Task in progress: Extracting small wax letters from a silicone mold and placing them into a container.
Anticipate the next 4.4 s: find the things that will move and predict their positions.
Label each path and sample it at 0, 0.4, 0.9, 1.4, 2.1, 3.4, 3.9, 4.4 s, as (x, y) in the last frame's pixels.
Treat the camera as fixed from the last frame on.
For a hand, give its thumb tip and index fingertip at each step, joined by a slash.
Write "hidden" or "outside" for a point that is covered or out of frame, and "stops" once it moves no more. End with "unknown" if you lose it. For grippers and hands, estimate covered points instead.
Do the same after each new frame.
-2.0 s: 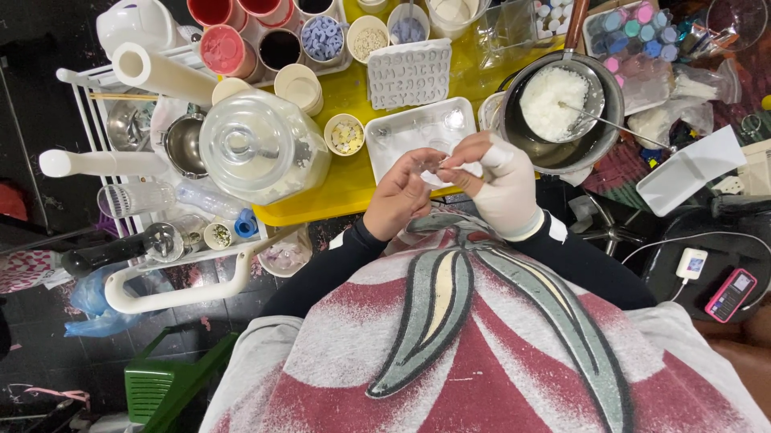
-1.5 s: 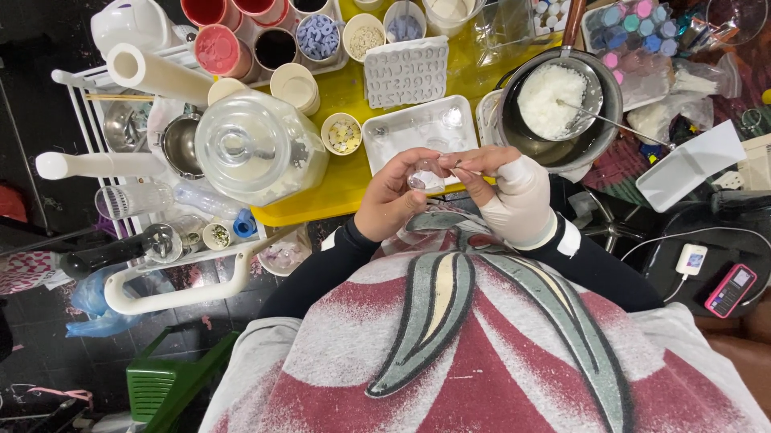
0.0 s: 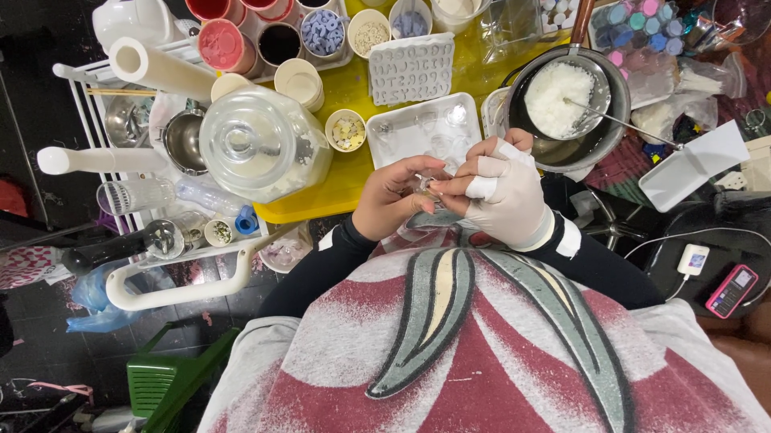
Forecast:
clear plastic tealight cup: (424, 186) (424, 186) (424, 184) (426, 187) (425, 187) (428, 186) (429, 189) (428, 167)
left hand: (436, 208)/(441, 164) (434, 208)/(441, 164) (434, 209)/(439, 165) (433, 209)/(443, 167) (438, 209)/(442, 164) (438, 195)/(435, 163) (431, 207)/(440, 169) (387, 180)/(402, 169)
right hand: (438, 196)/(441, 190) (439, 198)/(436, 187) (439, 194)/(437, 184) (446, 195)/(443, 182) (439, 200)/(443, 190) (437, 190)/(439, 180) (430, 225)/(420, 163) (422, 193)/(416, 146)

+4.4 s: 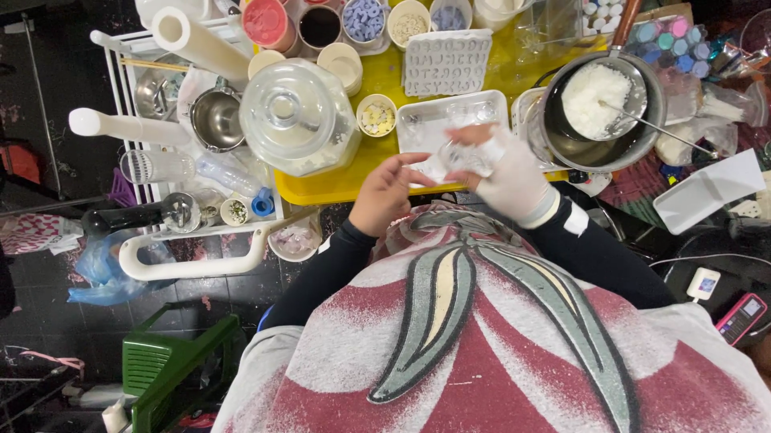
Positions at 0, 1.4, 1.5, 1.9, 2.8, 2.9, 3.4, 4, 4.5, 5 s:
clear plastic tealight cup: (455, 158) (410, 130) (410, 130) hidden hidden hidden hidden hidden hidden hidden
clear plastic tealight cup: hidden hidden hidden (424, 157) (404, 147) (387, 164) (373, 179) (367, 187) (371, 197) (370, 193)
left hand: (409, 168)/(424, 159) (366, 169)/(377, 183) (369, 168)/(381, 182) (377, 136)/(414, 143) (393, 140)/(406, 145) (367, 142)/(398, 157) (355, 157)/(387, 174) (359, 160)/(376, 188) (370, 175)/(384, 187) (366, 170)/(380, 187)
right hand: (446, 184)/(446, 135) (403, 128)/(410, 126) (405, 126)/(413, 124) (422, 156)/(420, 151) (438, 140)/(422, 140) (432, 142)/(418, 133) (429, 101)/(428, 98) (418, 118)/(422, 114) (380, 94)/(383, 90) (379, 95)/(388, 92)

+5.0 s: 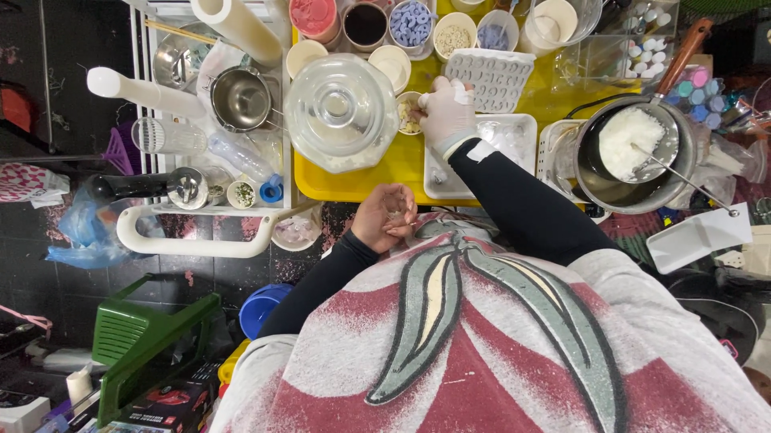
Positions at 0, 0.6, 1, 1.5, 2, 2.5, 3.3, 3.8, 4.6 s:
clear plastic tealight cup: (395, 208) (425, 211) (457, 220) (473, 214) (474, 217) (472, 209) (474, 202) (531, 188) (519, 184)
short candle wick with metal tab: hidden (442, 183) (473, 200) (485, 194) (487, 193) hidden hidden (470, 223) (470, 221)
left hand: (394, 185)/(406, 204) (433, 175)/(441, 192) (471, 192)/(474, 203) (476, 186)/(481, 195) (476, 186)/(484, 195) (475, 185)/(488, 198) (471, 184)/(482, 193) (482, 206)/(476, 216) (468, 204)/(468, 210)
right hand: (414, 113)/(423, 112) (456, 186)/(455, 181) (486, 213)/(484, 207) (491, 205)/(505, 195) (493, 202)/(498, 193) (499, 204)/(499, 194) (512, 204)/(513, 201) (535, 205)/(543, 201) (526, 191)/(536, 186)

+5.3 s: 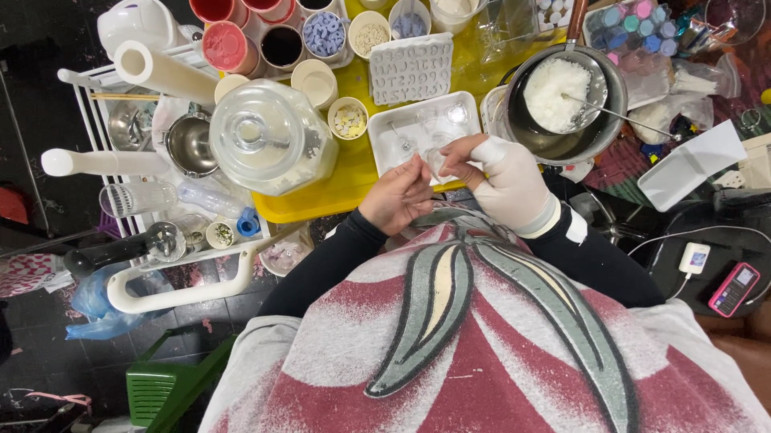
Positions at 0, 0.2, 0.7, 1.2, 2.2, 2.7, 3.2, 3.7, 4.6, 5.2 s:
clear plastic tealight cup: (438, 164) (431, 172) (425, 181) (431, 179) (429, 178) (430, 171) stops
short candle wick with metal tab: (424, 193) (427, 191) (433, 183) (433, 177) (429, 175) (433, 175) (425, 169) stops
left hand: (413, 156)/(425, 178) (399, 142)/(434, 176) (408, 151)/(437, 187) (415, 150)/(445, 176) (417, 154)/(444, 180) (415, 152)/(450, 171) (409, 156)/(439, 175) (417, 159)/(447, 163) (423, 166)/(450, 163) (418, 168)/(443, 164)
right hand: (450, 167)/(452, 161) (439, 174)/(441, 167) (440, 177)/(451, 168) (446, 172)/(443, 167) (441, 177)/(441, 173) (446, 176)/(446, 167) (437, 187)/(432, 167) (445, 177)/(440, 164) (441, 186)/(442, 171) (435, 186)/(436, 171)

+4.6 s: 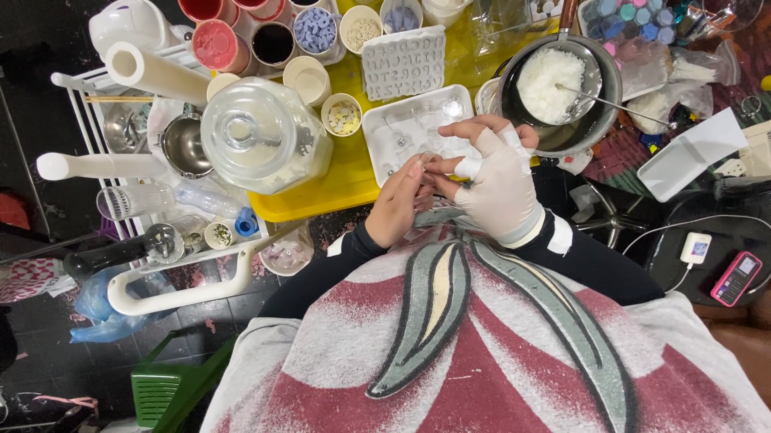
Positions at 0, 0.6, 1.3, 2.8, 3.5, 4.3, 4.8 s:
clear plastic tealight cup: (428, 165) (423, 166) (401, 163) (379, 124) hidden hidden hidden
short candle wick with metal tab: (425, 167) (420, 169) (402, 160) hidden hidden hidden hidden
short candle wick with metal tab: hidden hidden hidden hidden (387, 114) (422, 181) (415, 178)
left hand: (416, 165)/(443, 162) (410, 167)/(436, 163) (379, 143)/(413, 154) (343, 183)/(367, 195) (345, 186)/(367, 196) (414, 176)/(421, 182) (410, 178)/(420, 183)
right hand: (433, 185)/(434, 170) (428, 185)/(428, 170) (423, 184)/(427, 173) (372, 122)/(387, 116) (386, 122)/(393, 117) (428, 190)/(436, 166) (426, 183)/(422, 180)

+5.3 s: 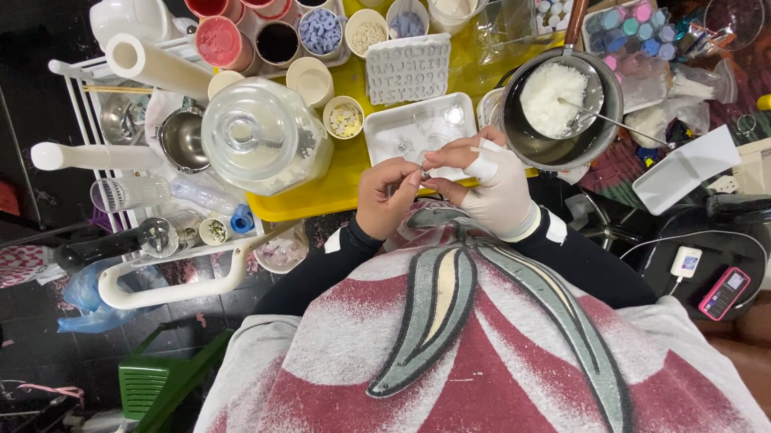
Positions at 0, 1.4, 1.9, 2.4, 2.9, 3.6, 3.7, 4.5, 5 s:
clear plastic tealight cup: hidden (407, 171) (413, 176) (412, 176) (413, 176) (414, 175) (414, 174) (417, 176) (423, 175)
left hand: (417, 176)/(421, 179) (374, 141)/(419, 171) (399, 152)/(430, 163) (400, 162)/(426, 168) (398, 164)/(427, 166) (399, 164)/(427, 163) (400, 164)/(428, 167) (407, 167)/(432, 169) (412, 170)/(436, 171)
right hand: (430, 185)/(430, 160) (433, 175)/(438, 166) (432, 178)/(438, 169) (432, 192)/(435, 180) (423, 189)/(421, 185) (422, 190)/(419, 182) (422, 190)/(419, 182) (422, 191)/(427, 186) (426, 193)/(430, 187)

